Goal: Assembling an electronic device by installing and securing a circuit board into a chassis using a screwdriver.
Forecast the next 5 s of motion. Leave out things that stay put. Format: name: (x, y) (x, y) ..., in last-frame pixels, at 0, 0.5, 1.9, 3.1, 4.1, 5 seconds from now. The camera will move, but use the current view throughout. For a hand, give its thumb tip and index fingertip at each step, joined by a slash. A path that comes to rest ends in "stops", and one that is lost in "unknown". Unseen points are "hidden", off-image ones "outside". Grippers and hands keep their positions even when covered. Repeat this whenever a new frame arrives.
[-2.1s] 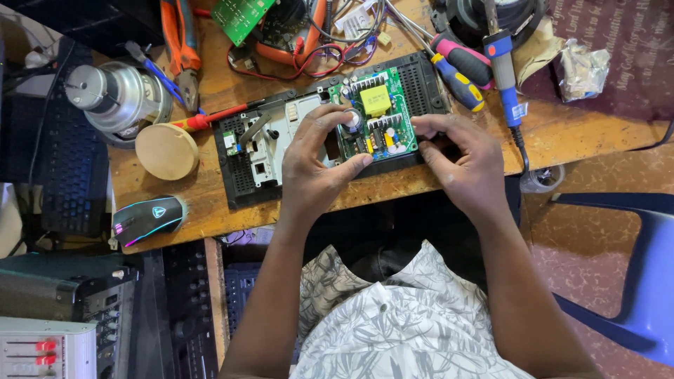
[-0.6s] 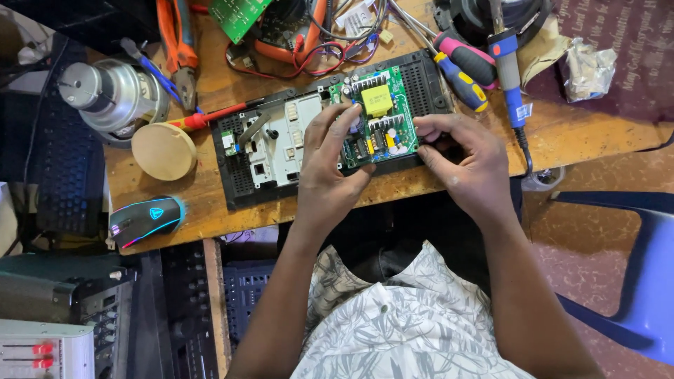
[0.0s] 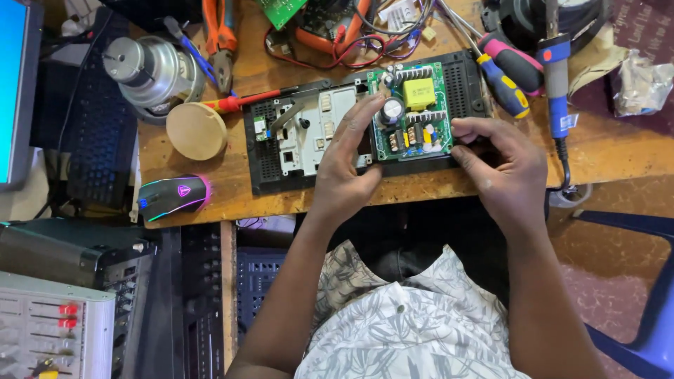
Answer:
left hand: (377, 167)/(381, 98) (380, 161)/(378, 105) (397, 162)/(378, 99) (401, 159)/(377, 100) (409, 157)/(386, 98) (413, 153)/(394, 98)
right hand: (452, 146)/(457, 126) (452, 143)/(457, 124) (450, 144)/(455, 123) (453, 141)/(455, 127) (439, 151)/(445, 112) (438, 148)/(445, 114)

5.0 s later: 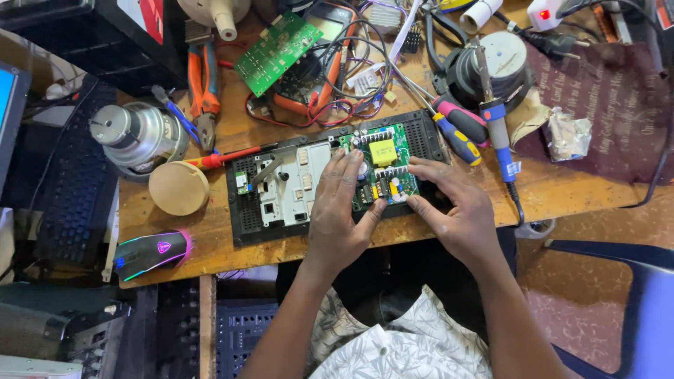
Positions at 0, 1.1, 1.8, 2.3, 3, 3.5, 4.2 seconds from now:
green power supply board with yellow transformer: (379, 165) (378, 189) (378, 189) (378, 189) (378, 189) (378, 189) (391, 189)
blue and yellow screwdriver: (452, 135) hidden (441, 178) (443, 178) (442, 180) (446, 182) (457, 150)
left hand: (384, 201)/(362, 154) (323, 233)/(338, 240) (322, 269)/(335, 279) (319, 262)/(334, 268) (198, 196)/(186, 168) (280, 87)/(269, 67) (375, 204)/(357, 171)
right hand: (405, 196)/(408, 166) (447, 162)/(441, 139) (425, 192)/(431, 156) (425, 178)/(423, 165) (424, 183)/(422, 166) (430, 186)/(426, 171) (450, 174)/(444, 146)

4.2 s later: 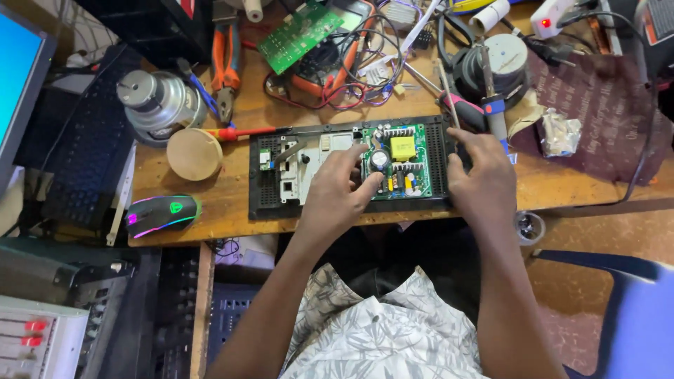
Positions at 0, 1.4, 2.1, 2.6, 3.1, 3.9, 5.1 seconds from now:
blue and yellow screwdriver: (459, 135) (488, 157) stops
green amplifier circuit board: (300, 37) (300, 37) (300, 37) (300, 37) (300, 37) (300, 37) (243, 23)
left hand: (382, 176)/(366, 146) (390, 206)/(387, 147) (394, 204)/(390, 153) (390, 201)/(386, 151) (398, 200)/(388, 156) (394, 200)/(388, 151) (207, 38)/(219, 45)
right hand: (451, 157)/(448, 129) (449, 181)/(436, 169) (399, 87)/(398, 80) (396, 98)/(402, 84) (413, 98)/(403, 95) (411, 97)/(404, 94) (425, 147)/(409, 135)

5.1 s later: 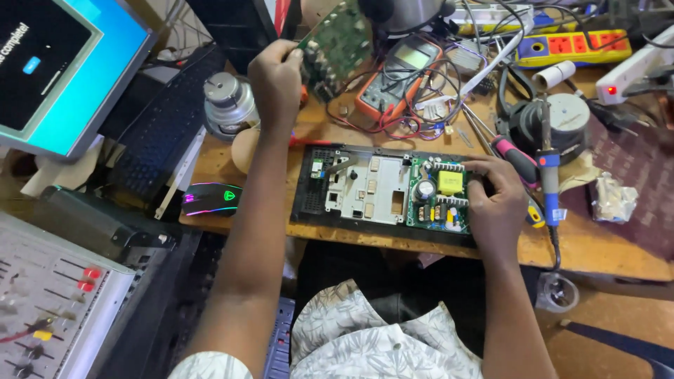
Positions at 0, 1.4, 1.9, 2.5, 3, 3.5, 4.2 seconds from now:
green amplifier circuit board: (336, 48) (349, 93) stops
orange multimeter with leads: (399, 79) (402, 99) (429, 79) (422, 77) (422, 77) (422, 75) (410, 56)
left hand: (296, 56)/(304, 63) (387, 137)/(381, 101) (390, 111)/(415, 90) outside outside (395, 105)/(416, 82) (435, 196)/(442, 178)

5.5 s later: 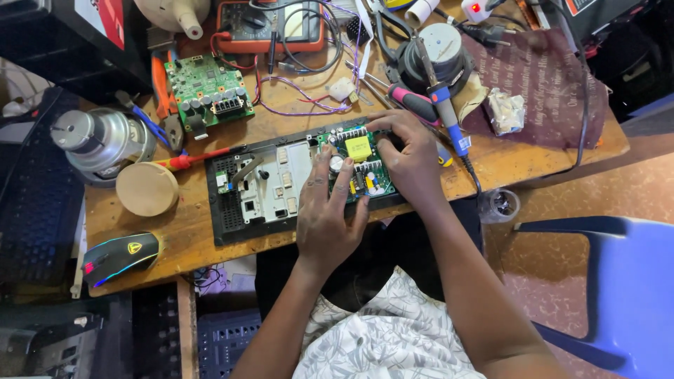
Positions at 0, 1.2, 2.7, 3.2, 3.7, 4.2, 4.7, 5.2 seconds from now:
right hand: (380, 134)/(365, 127) (364, 94)/(360, 94) (356, 97)/(355, 95) (344, 113)/(346, 102) stops

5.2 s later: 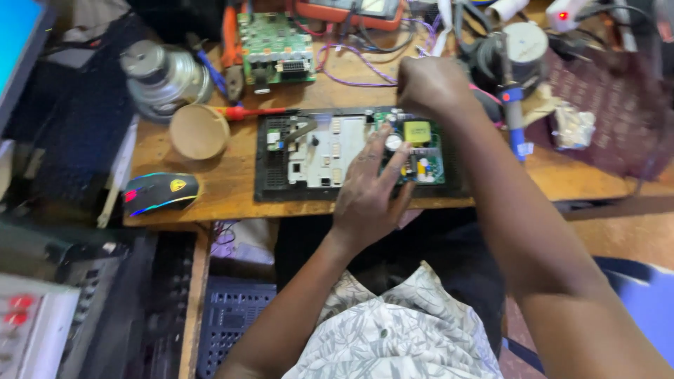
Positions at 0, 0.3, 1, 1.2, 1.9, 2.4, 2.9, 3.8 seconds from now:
right hand: (404, 98)/(404, 91) (406, 98)/(399, 94) (408, 94)/(400, 90) (403, 99)/(400, 94) (412, 92)/(404, 88) (411, 93)/(407, 89) (417, 90)/(410, 87) (418, 88)/(409, 93)

